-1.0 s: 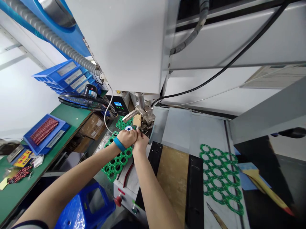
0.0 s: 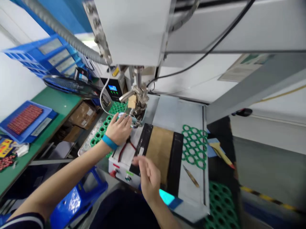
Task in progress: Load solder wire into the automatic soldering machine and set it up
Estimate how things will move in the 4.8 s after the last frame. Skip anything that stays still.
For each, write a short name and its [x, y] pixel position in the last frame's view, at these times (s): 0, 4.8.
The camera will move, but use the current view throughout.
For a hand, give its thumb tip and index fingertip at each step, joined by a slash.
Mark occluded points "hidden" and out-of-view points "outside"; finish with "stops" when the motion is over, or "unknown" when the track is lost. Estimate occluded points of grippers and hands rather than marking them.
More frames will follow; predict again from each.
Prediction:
left hand: [131, 128]/[132, 120] outside
right hand: [140, 161]/[138, 158] [167, 214]/[169, 218]

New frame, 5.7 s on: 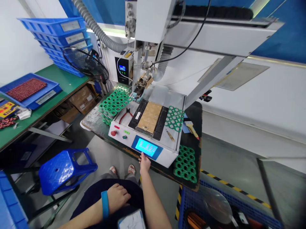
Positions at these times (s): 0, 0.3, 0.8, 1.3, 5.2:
left hand: [128, 207]/[128, 199] [126, 204]/[127, 198] [129, 210]/[129, 200] [124, 208]/[125, 200] [117, 125]/[119, 124]

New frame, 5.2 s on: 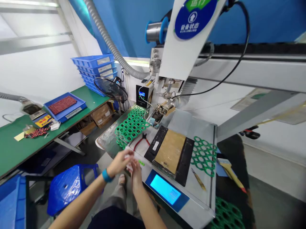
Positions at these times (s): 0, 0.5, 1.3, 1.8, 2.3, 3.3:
green circuit board panel of rings: [131, 126] [132, 123] [136, 133] [174, 146] [174, 144] [171, 149]
left hand: [132, 155]/[135, 154] [130, 119]/[129, 118] [132, 130]/[131, 129] [171, 160]/[169, 145] [176, 161]/[170, 145] [139, 166]/[139, 171]
right hand: [132, 153]/[131, 151] [134, 125]/[142, 127] [142, 137]/[154, 133] [178, 142]/[190, 140] [176, 139]/[181, 135] [164, 141]/[170, 132]

